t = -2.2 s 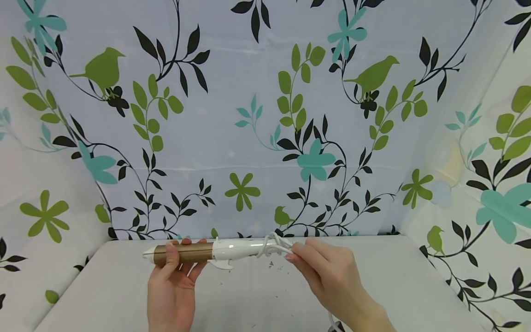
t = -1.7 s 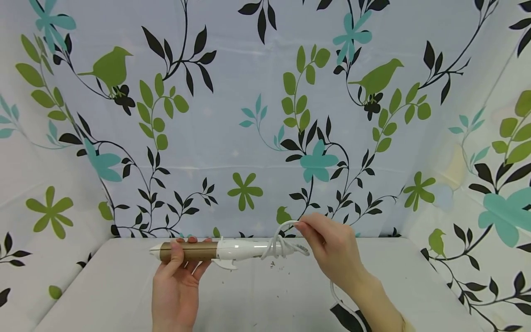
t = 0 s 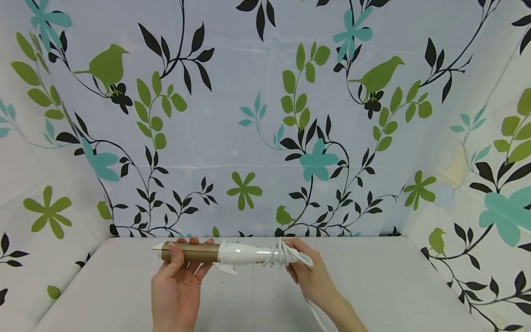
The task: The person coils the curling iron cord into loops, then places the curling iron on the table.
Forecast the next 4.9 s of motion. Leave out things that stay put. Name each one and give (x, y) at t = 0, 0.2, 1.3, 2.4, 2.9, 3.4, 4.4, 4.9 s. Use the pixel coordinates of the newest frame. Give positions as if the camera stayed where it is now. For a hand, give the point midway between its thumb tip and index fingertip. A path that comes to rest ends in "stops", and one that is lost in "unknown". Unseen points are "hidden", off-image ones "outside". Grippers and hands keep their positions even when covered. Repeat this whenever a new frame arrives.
white and gold curling iron with cord: (229, 254) (229, 253) (223, 251) (223, 248) (217, 248) (219, 248) (222, 248) (224, 249)
left hand: (176, 241) (176, 241) (171, 241) (171, 241) (164, 241) (166, 241) (169, 241) (171, 241)
right hand: (277, 248) (276, 249) (265, 278) (253, 284) (248, 303) (251, 312) (271, 292) (286, 279)

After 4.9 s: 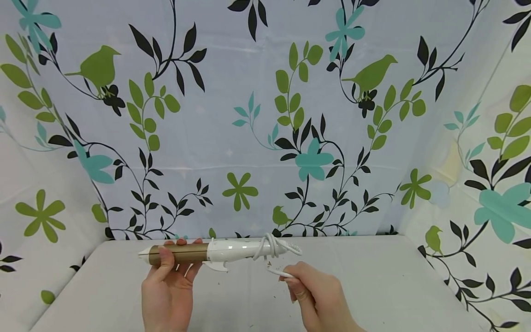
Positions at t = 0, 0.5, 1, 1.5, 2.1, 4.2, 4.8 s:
white and gold curling iron with cord: (217, 251) (214, 253) (213, 253) (217, 256) (219, 258) (222, 260) (224, 260)
right hand: (280, 280) (272, 281) (270, 252) (273, 233) (272, 233) (259, 273) (262, 286)

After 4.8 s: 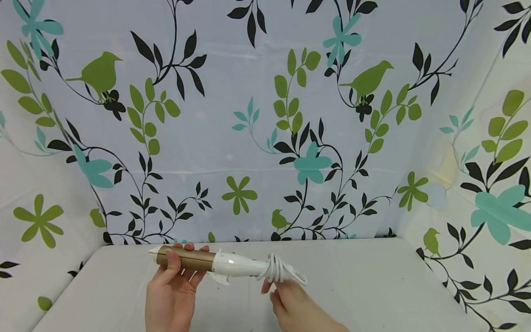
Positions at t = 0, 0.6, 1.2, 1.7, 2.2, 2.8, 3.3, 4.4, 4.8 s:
right hand: (262, 290) (260, 287) (257, 306) (253, 309) (258, 301) (268, 286) (270, 262) (278, 242) (275, 240)

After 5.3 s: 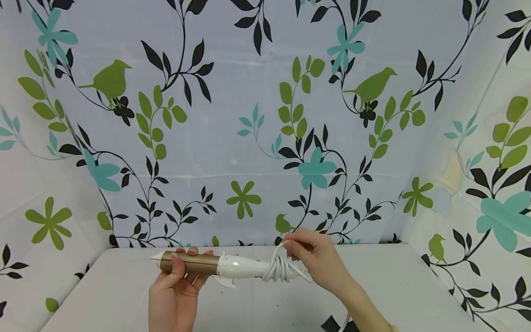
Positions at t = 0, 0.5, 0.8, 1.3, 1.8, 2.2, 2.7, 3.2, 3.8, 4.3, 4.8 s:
right hand: (279, 245) (278, 243) (280, 245) (276, 248) (272, 253) (268, 257) (259, 262) (260, 276) (261, 285) (269, 298) (260, 301)

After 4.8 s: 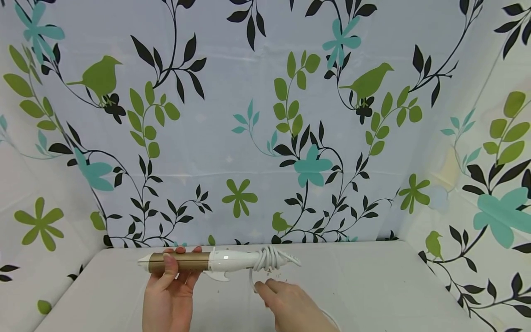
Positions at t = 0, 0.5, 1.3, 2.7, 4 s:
right hand: (255, 301) (245, 311) (246, 316) (261, 283) (261, 253)

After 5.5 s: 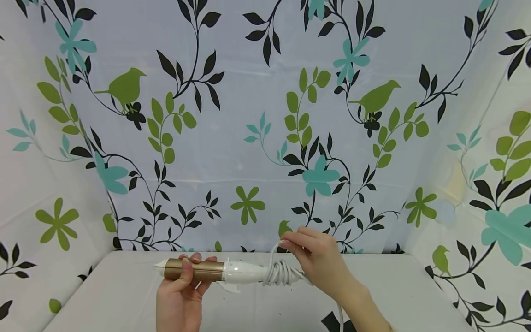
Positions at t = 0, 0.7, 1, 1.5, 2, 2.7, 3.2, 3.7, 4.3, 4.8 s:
white and gold curling iron with cord: (233, 272) (234, 275) (237, 275) (236, 275) (235, 270) (234, 268) (233, 267) (231, 264) stops
right hand: (276, 245) (275, 254) (272, 260) (271, 261) (267, 265) (272, 284) (277, 289) (282, 286) (277, 288) (265, 293)

